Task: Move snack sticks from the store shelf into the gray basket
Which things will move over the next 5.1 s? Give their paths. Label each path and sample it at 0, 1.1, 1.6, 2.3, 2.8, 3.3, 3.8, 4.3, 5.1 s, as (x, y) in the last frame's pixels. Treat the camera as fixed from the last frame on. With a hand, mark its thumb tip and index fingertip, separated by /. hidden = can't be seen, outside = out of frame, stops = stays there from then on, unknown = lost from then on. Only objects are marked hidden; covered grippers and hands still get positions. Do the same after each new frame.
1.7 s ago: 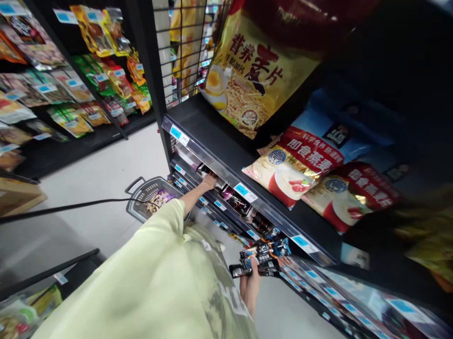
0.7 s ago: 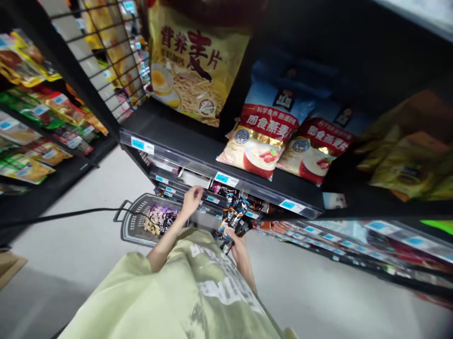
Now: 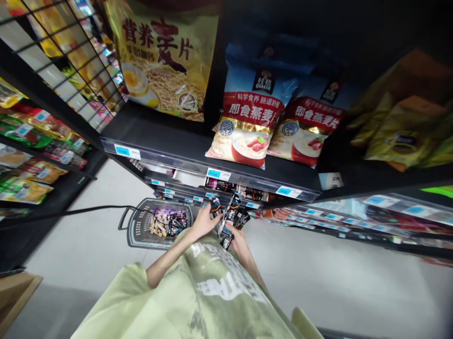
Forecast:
bunch of black snack sticks: (233, 219) (231, 224) (243, 231) (247, 232) (245, 232) (245, 231) (243, 228) (242, 230) (232, 223)
black and blue snack stick: (214, 203) (225, 223) (181, 183) (192, 178) (192, 179) (192, 179) (191, 180) (191, 179) hidden
left hand: (221, 214)/(220, 209) (220, 234)/(223, 230) (190, 180)/(188, 178) (194, 181)/(194, 178) (196, 185)/(199, 178) (197, 183)/(197, 176) (193, 185)/(199, 178) (194, 185)/(199, 178) (213, 209)/(210, 200)
right hand: (225, 224)/(230, 217) (226, 238)/(228, 228) (234, 241)/(234, 232) (237, 242)/(236, 233) (237, 242)/(236, 232) (237, 242)/(236, 234) (235, 239)/(236, 232) (234, 239)/(235, 231) (223, 227)/(226, 222)

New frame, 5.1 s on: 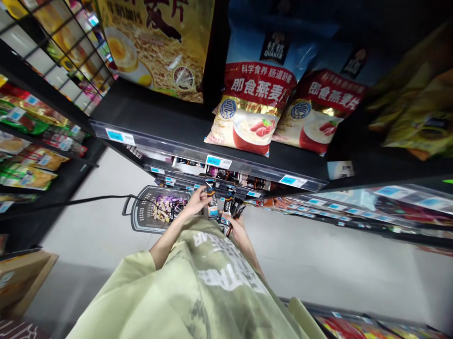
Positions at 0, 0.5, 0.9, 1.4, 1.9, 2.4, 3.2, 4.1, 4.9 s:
bunch of black snack sticks: (231, 212) (237, 213) (239, 212) (240, 214) (238, 214) (238, 211) (229, 213) (231, 214) (237, 221)
black and blue snack stick: (212, 198) (187, 164) (188, 164) (188, 166) (188, 167) (189, 165) hidden hidden hidden
black and blue snack stick: hidden hidden hidden hidden hidden hidden (216, 206) (209, 200) (186, 165)
left hand: (213, 198)/(210, 189) (191, 163)/(181, 157) (192, 164)/(183, 157) (195, 171)/(191, 164) (195, 174)/(196, 171) (194, 177)/(198, 173) (215, 195)/(213, 195) (203, 201)/(211, 200) (192, 166)/(193, 161)
right hand: (223, 215)/(225, 211) (228, 216)/(230, 211) (231, 216)/(232, 211) (232, 216)/(234, 211) (231, 216)/(232, 212) (230, 216)/(234, 211) (218, 217)/(220, 218) (222, 215)/(223, 214) (228, 221)/(228, 220)

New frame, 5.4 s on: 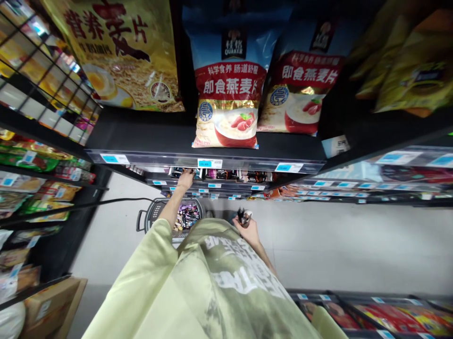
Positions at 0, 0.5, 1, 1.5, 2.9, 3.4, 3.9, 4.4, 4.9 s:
bunch of black snack sticks: (244, 218) (242, 217) (244, 218) (242, 215) (239, 212) (239, 213) (239, 213) (239, 215) (237, 209)
left hand: (191, 177)/(195, 174) (193, 181)/(195, 171) (192, 178)/(192, 171) (195, 185)/(194, 173) (195, 183)/(196, 170) (194, 181)/(195, 169) (191, 180)/(192, 174) (192, 186)/(193, 174) (195, 194)/(196, 186)
right hand: (234, 220)/(235, 219) (232, 220)/(233, 219) (234, 219)/(234, 218) (232, 217)/(233, 216) (230, 215)/(231, 214) (229, 215)/(231, 214) (230, 216)/(231, 215) (230, 217)/(231, 216) (228, 209)/(231, 207)

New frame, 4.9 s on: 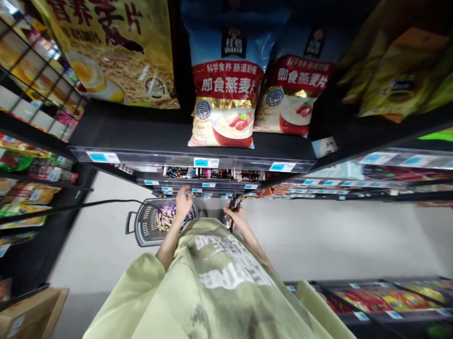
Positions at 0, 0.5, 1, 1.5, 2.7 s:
bunch of black snack sticks: (233, 208) (221, 208) (225, 209) (228, 205) (257, 212)
black and pink snack stick: hidden (209, 203) (205, 205) (200, 200) (233, 198)
left hand: (190, 194)/(191, 186) (210, 202)/(205, 197) (197, 194)/(197, 194) (195, 193)/(194, 188) (221, 197)/(219, 187)
right hand: (224, 208)/(226, 206) (212, 212)/(211, 211) (216, 211)/(215, 214) (214, 210)/(217, 208) (251, 203)/(252, 205)

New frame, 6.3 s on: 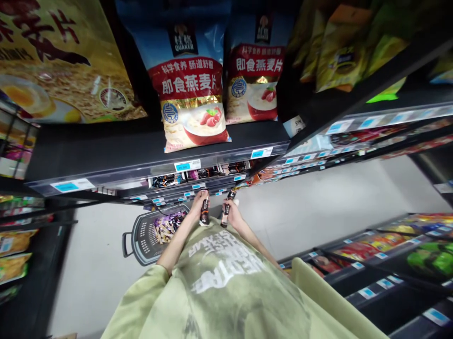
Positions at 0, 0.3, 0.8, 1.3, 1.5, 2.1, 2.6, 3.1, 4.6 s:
bunch of black snack sticks: (228, 206) (229, 200) (234, 195) (236, 192) (256, 175) (239, 167) (237, 167) hidden hidden
black and pink snack stick: (205, 209) (208, 208) (211, 201) (210, 201) (210, 200) (208, 202) (209, 203) (209, 203) (216, 197)
left hand: (209, 191)/(208, 194) (222, 206)/(217, 199) (222, 206)/(217, 200) (222, 205)/(216, 199) (220, 206)/(215, 199) (218, 208)/(213, 202) (218, 209)/(214, 202) (218, 209)/(214, 203) (209, 196)/(207, 194)
right hand: (224, 199)/(225, 202) (230, 194)/(231, 195) (244, 192)/(242, 193) (240, 191)/(246, 196) (254, 175)/(257, 178) (235, 166)/(238, 168) (236, 173)/(236, 167) (229, 176)/(223, 169) (229, 192)/(230, 195)

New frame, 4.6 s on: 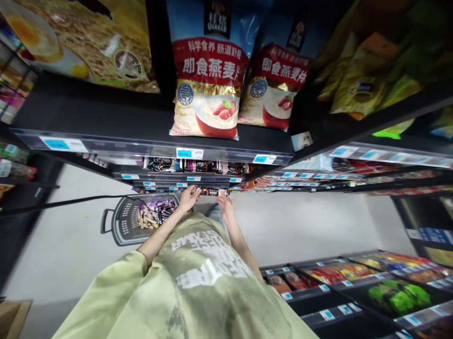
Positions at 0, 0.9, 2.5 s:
black and pink snack stick: (209, 192) (204, 207) (240, 168)
left hand: (202, 189)/(201, 187) (211, 206)/(209, 210) (205, 207)/(205, 208)
right hand: (223, 190)/(223, 194) (211, 196)/(211, 200) (235, 163)/(236, 165)

